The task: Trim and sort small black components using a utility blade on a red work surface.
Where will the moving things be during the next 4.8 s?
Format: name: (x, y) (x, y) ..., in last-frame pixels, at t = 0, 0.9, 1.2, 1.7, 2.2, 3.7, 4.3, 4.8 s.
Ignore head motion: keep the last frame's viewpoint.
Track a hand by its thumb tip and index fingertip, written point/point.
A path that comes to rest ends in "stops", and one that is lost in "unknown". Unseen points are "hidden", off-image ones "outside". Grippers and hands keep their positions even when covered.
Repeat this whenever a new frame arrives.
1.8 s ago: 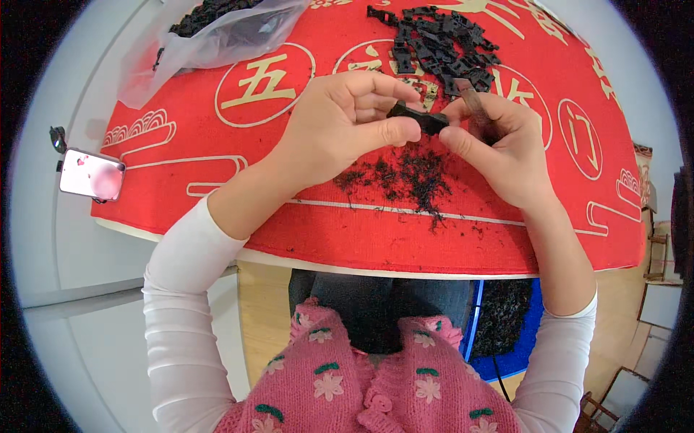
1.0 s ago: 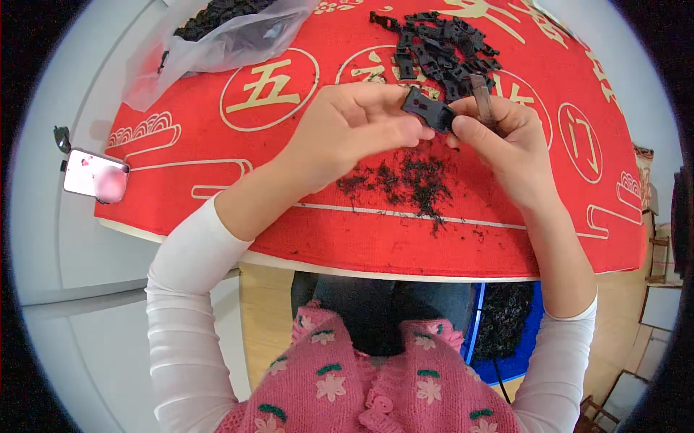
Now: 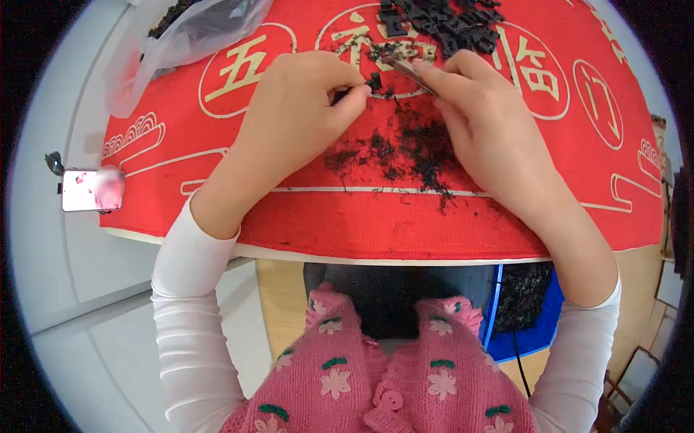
small black plastic component: (369, 84) (362, 84) (361, 81) (391, 76) (416, 68) (410, 84) (402, 80) (403, 83)
silver utility knife: (429, 87) (407, 93) (407, 90) (457, 80) (474, 68) (485, 67) (485, 67) (487, 59)
left hand: (354, 94)/(350, 92) (351, 94)/(346, 90) (349, 91)/(345, 88) (372, 91)/(374, 74) (371, 69)/(386, 36) (370, 100)/(376, 83) (374, 95)/(380, 72) (371, 85)/(381, 54)
right hand: (449, 96)/(423, 66) (432, 116)/(408, 80) (430, 110)/(407, 77) (437, 77)/(417, 67) (439, 93)/(436, 82) (456, 68)/(440, 62) (462, 64)/(437, 65) (473, 68)/(440, 57)

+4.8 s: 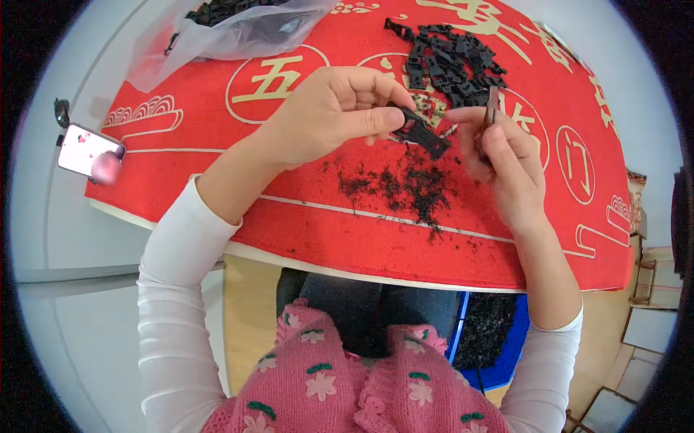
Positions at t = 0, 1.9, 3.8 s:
small black plastic component: (420, 132) (401, 146) (400, 149)
silver utility knife: (489, 124) (431, 137) (432, 142)
left hand: (395, 128)/(408, 104) (384, 135)/(404, 120) (390, 142)/(411, 129)
right hand: (477, 130)/(452, 116) (430, 145)/(432, 130) (435, 149)/(432, 135)

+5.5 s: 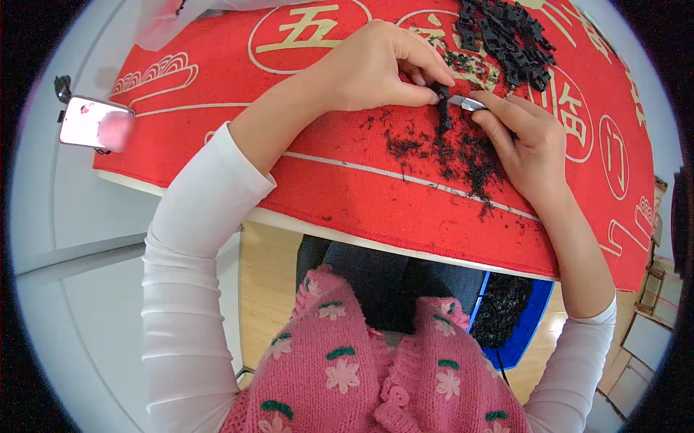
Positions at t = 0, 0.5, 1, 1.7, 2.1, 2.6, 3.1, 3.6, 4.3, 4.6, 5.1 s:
small black plastic component: hidden (443, 106) (444, 109) (446, 113) (453, 114) (455, 116) (443, 115) (448, 113) stops
silver utility knife: hidden (475, 109) (474, 114) (476, 123) (487, 123) (488, 125) (478, 134) (483, 128) (482, 125) (479, 128) (476, 134)

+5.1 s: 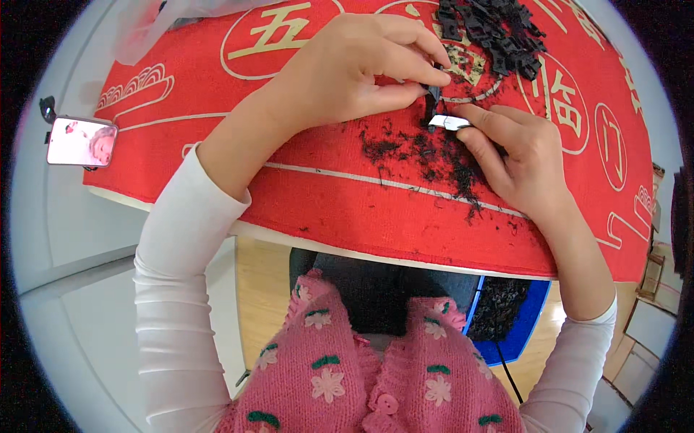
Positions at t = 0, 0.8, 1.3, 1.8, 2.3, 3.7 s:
small black plastic component: (432, 104) (435, 94) (448, 94) (458, 98) (461, 94) (436, 112)
silver utility knife: (463, 124) (500, 104) (514, 134) (559, 89) (521, 128) (495, 99)
left hand: (420, 76)/(451, 81) (427, 81)/(458, 78) (422, 100)/(450, 76) (425, 101)/(452, 71) (436, 104)/(456, 68) (416, 92)/(437, 87)
right hand: (467, 133)/(464, 114) (486, 114)/(478, 99) (479, 129)/(474, 116) (521, 90)/(519, 79) (487, 112)/(482, 106) (497, 103)/(493, 105)

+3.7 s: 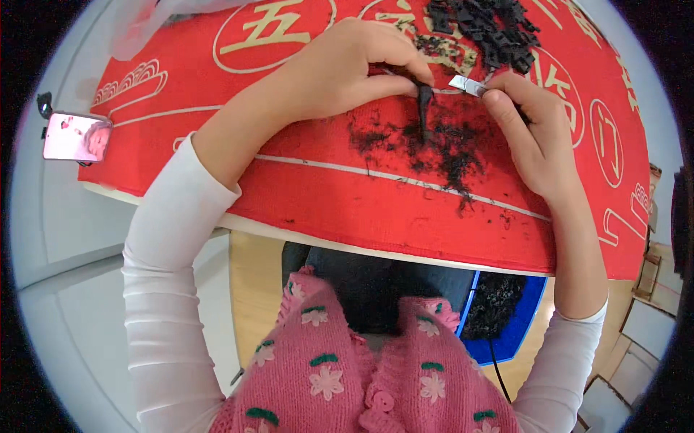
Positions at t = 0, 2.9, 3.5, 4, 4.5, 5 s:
small black plastic component: (424, 105) hidden (454, 123) (419, 114) (415, 113) (412, 111)
silver utility knife: (485, 92) (464, 114) (483, 130) (451, 124) (448, 127) (444, 133)
right hand: (486, 95)/(483, 98) (465, 124)/(464, 108) (489, 138)/(477, 117) (456, 133)/(452, 114) (455, 134)/(446, 112) (453, 138)/(444, 118)

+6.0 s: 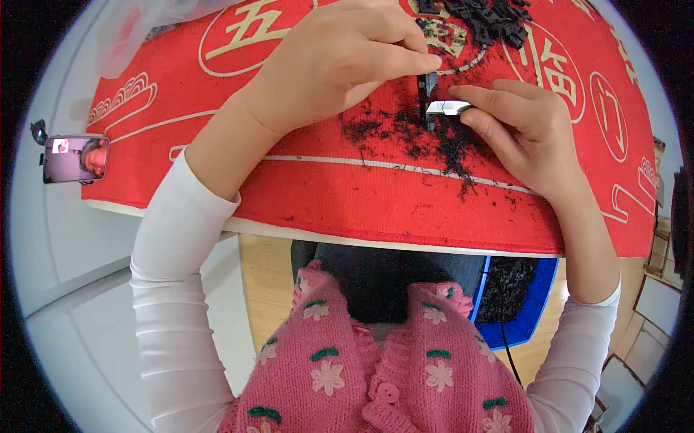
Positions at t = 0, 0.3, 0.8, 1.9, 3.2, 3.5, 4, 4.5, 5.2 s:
small black plastic component: (427, 97) (428, 93) (429, 93) (431, 99) (441, 113) (440, 115) (439, 116) (432, 114) (466, 61)
silver utility knife: (464, 109) (462, 108) (462, 112) (481, 105) (472, 133) (473, 134) (469, 134) (473, 127) (538, 68)
left hand: (414, 65)/(445, 67) (417, 67)/(445, 66) (423, 58)/(449, 68) (421, 74)/(440, 67) (443, 87)/(454, 77) (447, 90)/(460, 81) (445, 89)/(458, 81) (413, 80)/(430, 73) (418, 68)/(425, 67)
right hand: (467, 116)/(460, 99) (468, 116)/(461, 99) (473, 119)/(463, 101) (479, 112)/(464, 104) (478, 139)/(457, 121) (478, 141)/(458, 122) (475, 136)/(460, 123) (475, 128)/(461, 118) (504, 77)/(488, 62)

